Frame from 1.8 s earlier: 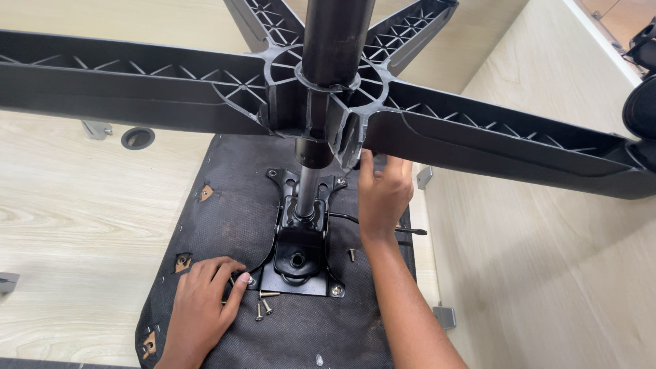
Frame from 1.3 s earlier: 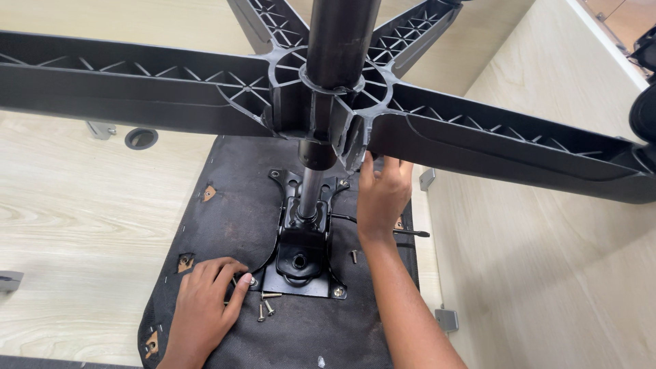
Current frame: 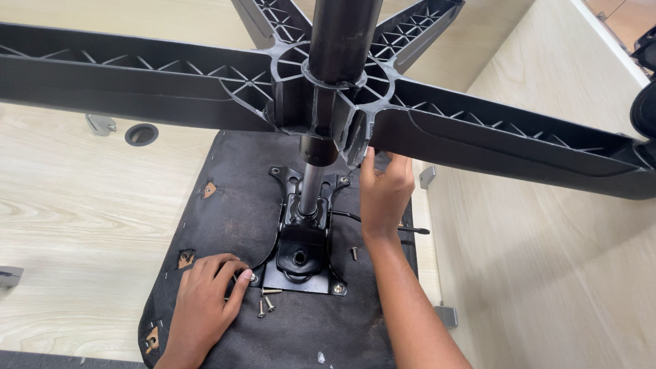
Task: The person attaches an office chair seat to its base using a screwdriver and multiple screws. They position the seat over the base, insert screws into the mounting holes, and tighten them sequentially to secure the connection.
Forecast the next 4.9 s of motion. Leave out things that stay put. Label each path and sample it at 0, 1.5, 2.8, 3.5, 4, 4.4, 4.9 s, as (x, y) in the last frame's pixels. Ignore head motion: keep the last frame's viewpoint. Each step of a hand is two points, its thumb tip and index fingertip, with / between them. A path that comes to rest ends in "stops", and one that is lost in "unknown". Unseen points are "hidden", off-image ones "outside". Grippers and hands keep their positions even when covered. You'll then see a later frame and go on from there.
right hand: (369, 148)/(385, 142) (371, 147)/(378, 135) (369, 150)/(378, 142) (365, 150)/(381, 142) (367, 158)/(368, 139) (365, 155)/(374, 139) (371, 146)/(375, 141)

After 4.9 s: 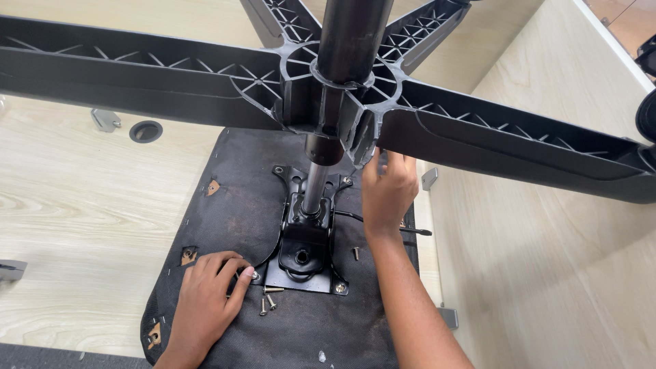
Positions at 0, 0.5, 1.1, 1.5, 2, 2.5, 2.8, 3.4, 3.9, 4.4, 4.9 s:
right hand: (377, 147)/(381, 142) (378, 146)/(383, 139) (383, 143)/(384, 147) (384, 143)/(384, 140) (381, 144)/(386, 142) (374, 145)/(383, 144) (376, 146)/(383, 147) (372, 152)/(378, 144) (377, 148)/(375, 145) (375, 143)/(376, 142) (379, 149)/(393, 149)

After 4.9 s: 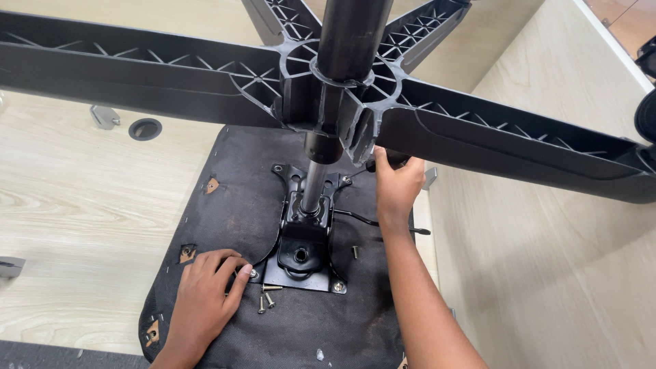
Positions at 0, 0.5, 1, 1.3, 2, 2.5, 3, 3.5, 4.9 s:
black-handled screwdriver: (383, 162) (398, 179) (403, 181) (404, 181) (410, 190) (372, 204) (350, 218) (337, 237) (289, 279)
left hand: (249, 271)/(243, 265) (249, 271)/(243, 266) (249, 271)/(243, 266) (250, 270)/(243, 265) (253, 277)/(244, 264) (228, 275)/(227, 255) (226, 273)/(227, 259) (187, 258)/(197, 251) (214, 256)/(209, 251)
right hand: (378, 148)/(392, 148) (382, 168)/(382, 171) (390, 168)/(388, 175) (391, 166)/(389, 175) (411, 173)/(404, 185) (352, 189)/(358, 214) (331, 218)/(336, 232) (316, 246)/(329, 255) (274, 306)/(285, 283)

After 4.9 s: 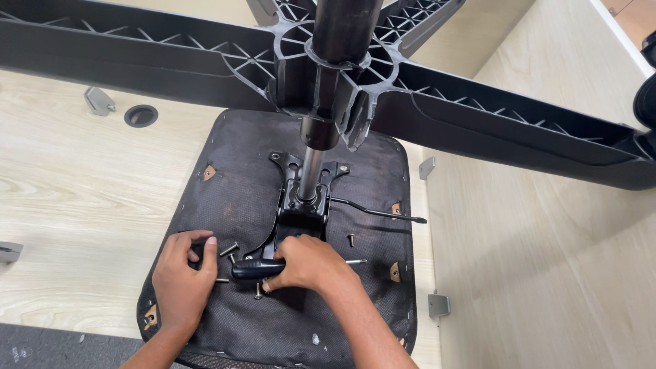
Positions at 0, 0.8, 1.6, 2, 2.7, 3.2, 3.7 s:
black-handled screwdriver: (287, 266) (281, 272) (276, 277) (277, 270) (278, 248) (288, 248) (289, 245)
metal screw: (258, 291) (258, 291) hidden hidden (249, 260) (245, 206) (272, 153)
left hand: (212, 242)/(207, 237) (221, 253)/(221, 241) (218, 253)/(223, 243) (215, 249)/(220, 240) (254, 269)/(250, 249) (248, 212)/(244, 204) (270, 156)/(267, 152)
right hand: (271, 292)/(283, 270) (270, 292)/(277, 273) (256, 302)/(271, 283) (262, 286)/(274, 277) (257, 255)/(268, 265) (267, 253)/(277, 264) (268, 251)/(277, 263)

